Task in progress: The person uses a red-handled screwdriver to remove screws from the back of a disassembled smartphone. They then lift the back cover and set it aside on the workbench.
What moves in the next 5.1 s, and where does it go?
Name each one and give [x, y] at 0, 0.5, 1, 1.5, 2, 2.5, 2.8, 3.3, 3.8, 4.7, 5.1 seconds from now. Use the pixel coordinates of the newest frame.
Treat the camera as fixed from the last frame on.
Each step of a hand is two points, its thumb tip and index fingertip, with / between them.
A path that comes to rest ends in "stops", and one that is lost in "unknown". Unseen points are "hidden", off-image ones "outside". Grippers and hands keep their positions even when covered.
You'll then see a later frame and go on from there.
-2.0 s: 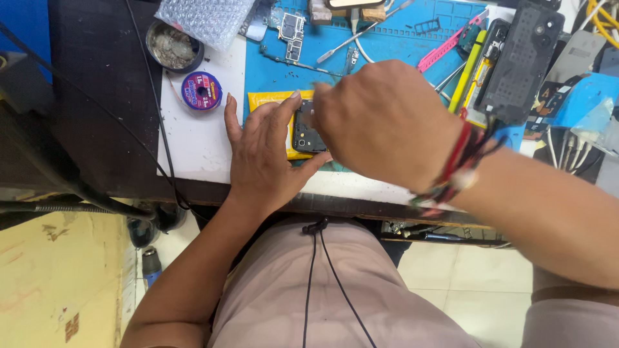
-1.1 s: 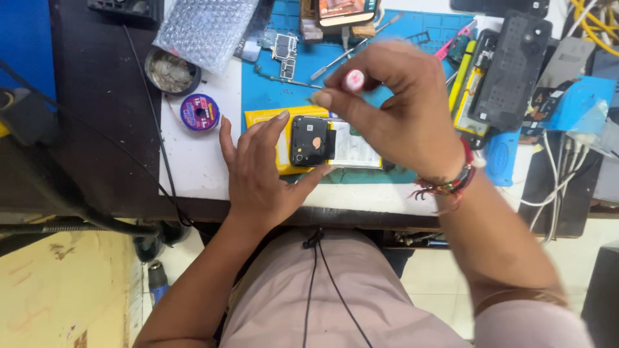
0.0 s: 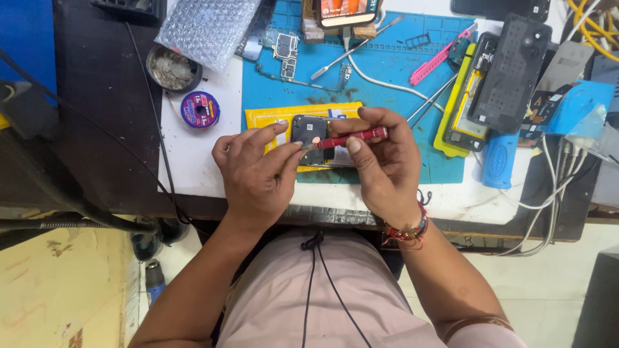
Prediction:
red-handled screwdriver: [350, 138] [355, 151] [354, 150] [356, 151] [344, 156] [340, 156] [343, 154] [331, 158] [330, 157] [316, 159] [322, 152]
opened smartphone with exposed battery: [339, 142] [343, 141] [343, 140] [343, 140] [341, 139] [340, 139] [340, 139] [340, 138] [340, 138] [332, 131] [337, 133]
left hand: [298, 157]/[297, 146] [304, 157]/[300, 146] [304, 158]/[302, 146] [304, 157]/[302, 145] [306, 159]/[305, 150] [311, 162]/[303, 154] [310, 162]/[304, 154] [309, 161]/[303, 154] [325, 170]/[310, 140] [320, 169]/[307, 144] [312, 190]/[301, 163]
right hand: [353, 145]/[362, 116] [353, 153]/[373, 128] [353, 153]/[372, 129] [354, 154]/[373, 130] [340, 159]/[353, 128] [344, 160]/[351, 139] [349, 161]/[363, 140] [336, 161]/[340, 144] [334, 161]/[333, 141] [326, 170]/[329, 154] [334, 170]/[331, 154]

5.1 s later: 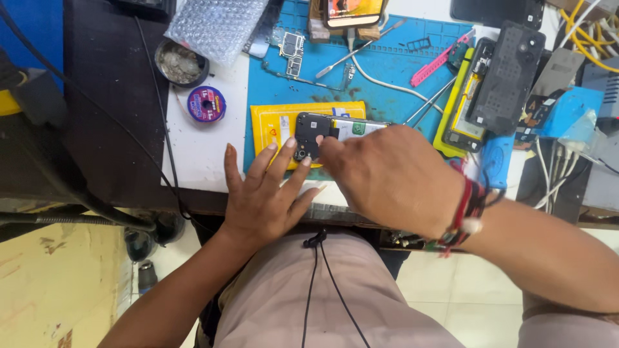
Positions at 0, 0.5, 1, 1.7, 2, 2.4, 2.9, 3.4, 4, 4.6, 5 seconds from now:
red-handled screwdriver: [327, 151] [334, 142] [340, 135] [343, 107] [344, 116] [332, 135] [317, 144] [300, 152] hidden hidden [367, 99]
opened smartphone with exposed battery: [340, 133] [335, 132] [329, 143] [338, 140] [338, 140] [338, 140] [341, 139] [328, 121] [309, 125] [311, 120] [342, 143]
left hand: [315, 190]/[304, 163] [307, 188]/[304, 163] [308, 193]/[304, 164] [296, 138]/[282, 118] [295, 138]/[292, 129] [294, 142]/[293, 132] [326, 171]/[288, 97] [312, 164]/[289, 97] [316, 165]/[291, 97] [310, 164]/[294, 98] [331, 174]/[297, 101]
right hand: [339, 169]/[336, 153] [336, 173]/[340, 165] [331, 147]/[339, 124] [352, 103]/[362, 75] [356, 115]/[366, 86] [324, 142]/[337, 109] [323, 148]/[318, 127] [310, 157]/[313, 143] [317, 149]/[321, 142] [314, 161]/[302, 136] [356, 108]/[364, 90]

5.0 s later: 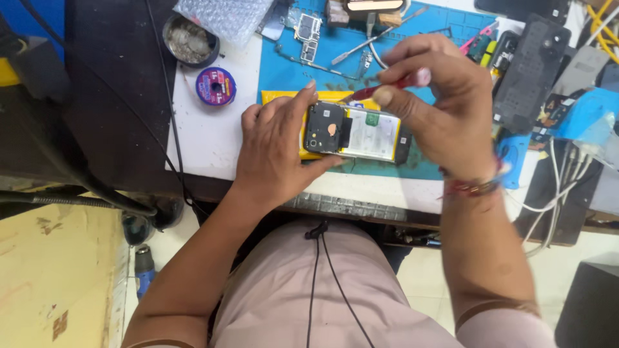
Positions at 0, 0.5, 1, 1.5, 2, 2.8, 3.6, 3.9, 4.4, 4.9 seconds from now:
red-handled screwdriver: [387, 87] [340, 70] [353, 79] [354, 74] [355, 81] [353, 90] [341, 93] [340, 99] [330, 93] [342, 83]
opened smartphone with exposed battery: [357, 132] [342, 128] [342, 128] [342, 128] [342, 128] [342, 128] [342, 125] [339, 125] [322, 125] [318, 130]
left hand: [339, 165]/[309, 86] [318, 141]/[289, 87] [301, 91]/[293, 80] [300, 99]/[289, 74] [300, 99]/[296, 91] [301, 103]/[297, 93] [319, 129]/[303, 78] [332, 143]/[308, 69] [336, 158]/[310, 67] [336, 161]/[309, 72]
right hand: [374, 96]/[384, 77] [335, 75]/[352, 53] [353, 83]/[373, 60] [360, 78]/[379, 53] [355, 85]/[378, 58] [348, 95]/[369, 71] [341, 95]/[352, 57] [341, 102]/[343, 72] [327, 102]/[343, 85] [324, 105]/[326, 88]

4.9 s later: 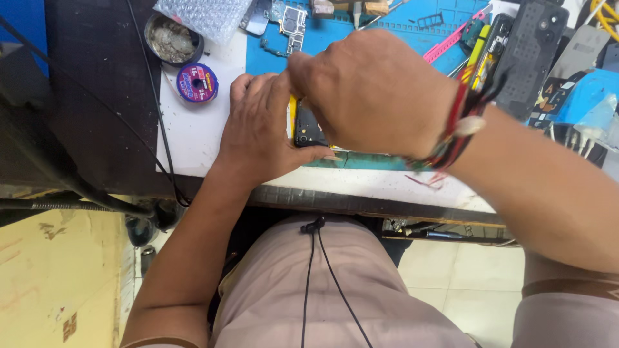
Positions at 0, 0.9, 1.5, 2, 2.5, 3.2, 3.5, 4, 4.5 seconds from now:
red-handled screwdriver: [333, 79] [358, 57] [317, 59] [342, 79] [347, 88] [449, 113] [412, 115] [392, 108] [388, 106]
opened smartphone with exposed battery: [309, 128] [350, 128] [332, 126] [332, 126] [332, 126] [330, 123] [322, 123] [318, 121] [317, 123]
left hand: [332, 159]/[301, 69] [318, 138]/[287, 72] [267, 107]/[256, 73] [293, 105]/[278, 79] [300, 107]/[296, 97] [312, 161]/[300, 87] [331, 170]/[324, 122] [359, 171]/[358, 128] [364, 172]/[361, 124]
right hand: [316, 102]/[318, 85] [329, 69]/[354, 62] [307, 66]/[320, 40] [336, 88]/[356, 55] [337, 96]/[357, 70] [441, 116]/[482, 94] [407, 121]/[437, 100] [384, 118]/[400, 96] [379, 109]/[420, 107]

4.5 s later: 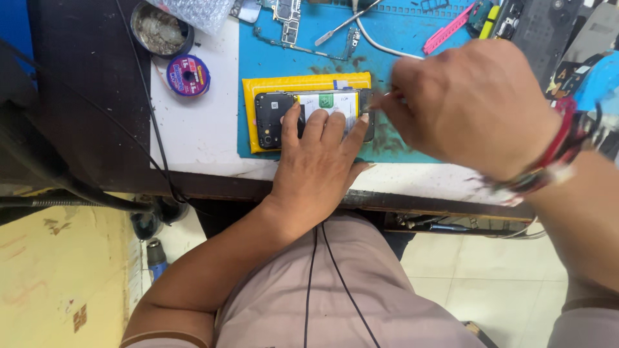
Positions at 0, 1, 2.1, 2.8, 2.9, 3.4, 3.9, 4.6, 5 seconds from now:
red-handled screwdriver: [389, 98] [373, 109] [387, 78] [401, 100] [402, 103] [407, 97] [406, 101] [398, 80] [388, 70]
left hand: [366, 167]/[361, 117] [367, 168]/[363, 117] [322, 124]/[312, 103] [342, 119]/[338, 109] [345, 120]/[340, 111] [350, 116]/[346, 105] [349, 118]/[345, 108] [374, 147]/[359, 115] [372, 143]/[358, 111]
right hand: [380, 102]/[424, 98] [379, 113]/[414, 106] [401, 68]/[416, 45] [402, 96]/[430, 73] [399, 101]/[432, 70] [413, 96]/[444, 75] [413, 101]/[445, 76] [396, 81]/[406, 60] [385, 81]/[401, 63]

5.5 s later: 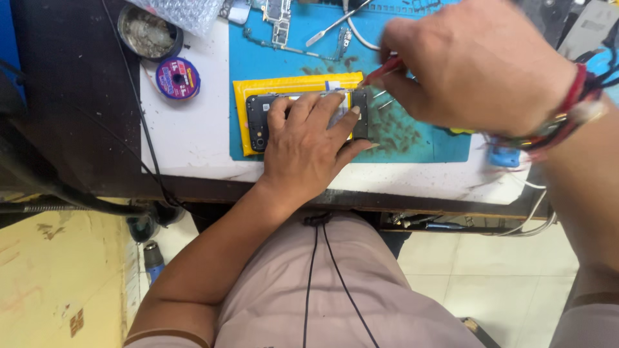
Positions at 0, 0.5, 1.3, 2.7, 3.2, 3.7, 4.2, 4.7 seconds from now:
red-handled screwdriver: [384, 71] [377, 82] [321, 47] [401, 115] [385, 131] [376, 136] [369, 140] [367, 139]
opened smartphone with exposed battery: [307, 119] [308, 118] [296, 106] [302, 114] stops
left hand: [368, 146]/[354, 115] [369, 148]/[356, 115] [342, 140]/[330, 132] [357, 149]/[343, 117] stops
right hand: [378, 82]/[398, 65] [375, 83]/[400, 72] [318, 53]/[330, 32] [404, 119]/[416, 96] [385, 135]/[392, 115] [368, 147]/[382, 119] [369, 150]/[404, 146] [370, 147]/[413, 147]

